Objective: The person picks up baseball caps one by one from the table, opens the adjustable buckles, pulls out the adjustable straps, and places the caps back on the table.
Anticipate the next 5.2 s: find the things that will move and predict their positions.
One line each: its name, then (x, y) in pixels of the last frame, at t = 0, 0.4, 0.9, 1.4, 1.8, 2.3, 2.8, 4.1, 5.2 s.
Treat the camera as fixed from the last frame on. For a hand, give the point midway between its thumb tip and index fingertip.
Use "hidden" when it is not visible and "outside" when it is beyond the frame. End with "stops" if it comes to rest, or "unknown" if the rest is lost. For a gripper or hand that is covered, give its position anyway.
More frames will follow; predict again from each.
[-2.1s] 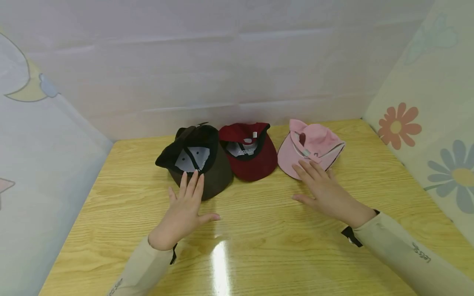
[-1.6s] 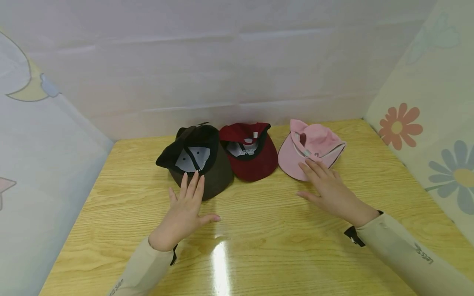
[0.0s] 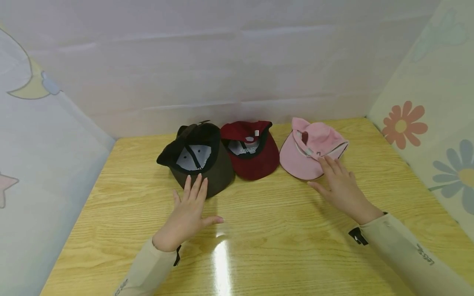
pink baseball cap: (313, 148) (313, 148) (313, 148) (313, 148) (313, 148) (312, 151) (314, 151) (311, 150) (295, 158)
right hand: (320, 171) (328, 167) (338, 162) (339, 160) (341, 158) (337, 160) (343, 160) (343, 160) (326, 166)

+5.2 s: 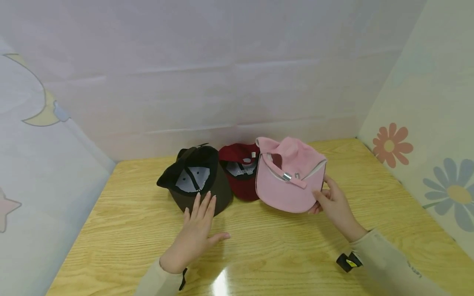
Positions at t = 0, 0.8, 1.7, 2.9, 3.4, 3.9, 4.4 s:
pink baseball cap: (290, 174) (284, 177) (279, 179) (271, 183) (266, 185) (263, 187) (260, 190)
left hand: (226, 217) (229, 214) (234, 212) (245, 209) (250, 209) (255, 204) (254, 201)
right hand: (321, 182) (317, 184) (313, 186) (305, 192) (301, 195) (299, 196) (296, 199)

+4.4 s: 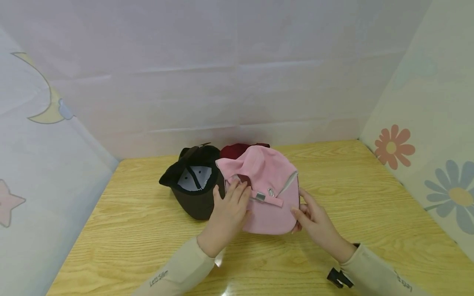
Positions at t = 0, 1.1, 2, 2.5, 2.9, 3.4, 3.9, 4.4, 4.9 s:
pink baseball cap: (261, 189) (258, 193) (257, 199) (254, 202) (252, 203) (248, 207) (250, 213) stops
left hand: (255, 200) (255, 200) (253, 190) (253, 185) (251, 177) (248, 168) stops
right hand: (298, 199) (296, 201) (292, 207) (289, 210) (286, 211) (282, 211) (277, 190) (258, 171) (254, 167)

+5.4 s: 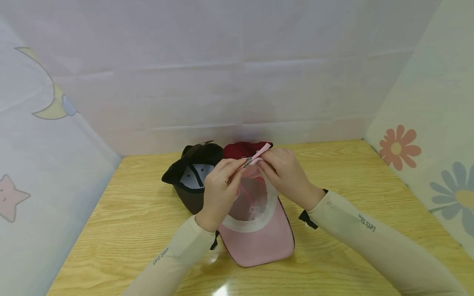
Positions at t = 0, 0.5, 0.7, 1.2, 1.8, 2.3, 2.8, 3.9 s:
pink baseball cap: (253, 211) (255, 207) (255, 207) (254, 207) (253, 207) (253, 207) (253, 208) (251, 222)
left hand: (251, 165) (252, 162) (253, 163) (252, 167) (252, 165) (254, 166) (252, 165) (252, 176)
right hand: (262, 164) (261, 158) (261, 159) (261, 162) (258, 164) (259, 164) (258, 166) (258, 172)

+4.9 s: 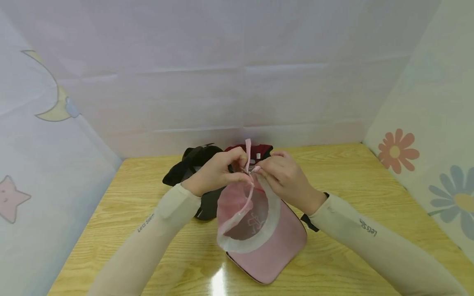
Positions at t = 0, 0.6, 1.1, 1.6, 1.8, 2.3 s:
pink baseball cap: (256, 225) (261, 223) (262, 220) (255, 205) (250, 197) (249, 196)
left hand: (250, 178) (251, 176) (249, 168) (248, 153) stops
right hand: (261, 172) (263, 173) (268, 167) (272, 159) stops

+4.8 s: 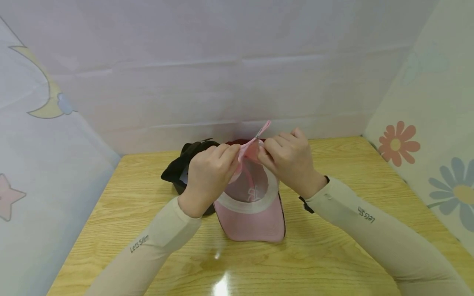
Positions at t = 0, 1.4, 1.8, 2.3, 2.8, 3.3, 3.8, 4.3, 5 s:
pink baseball cap: (249, 192) (252, 183) stops
left hand: (241, 149) (239, 153) (239, 162) (241, 172) (238, 173) (227, 172) (222, 177) (223, 186) (232, 204)
right hand: (274, 149) (279, 140) stops

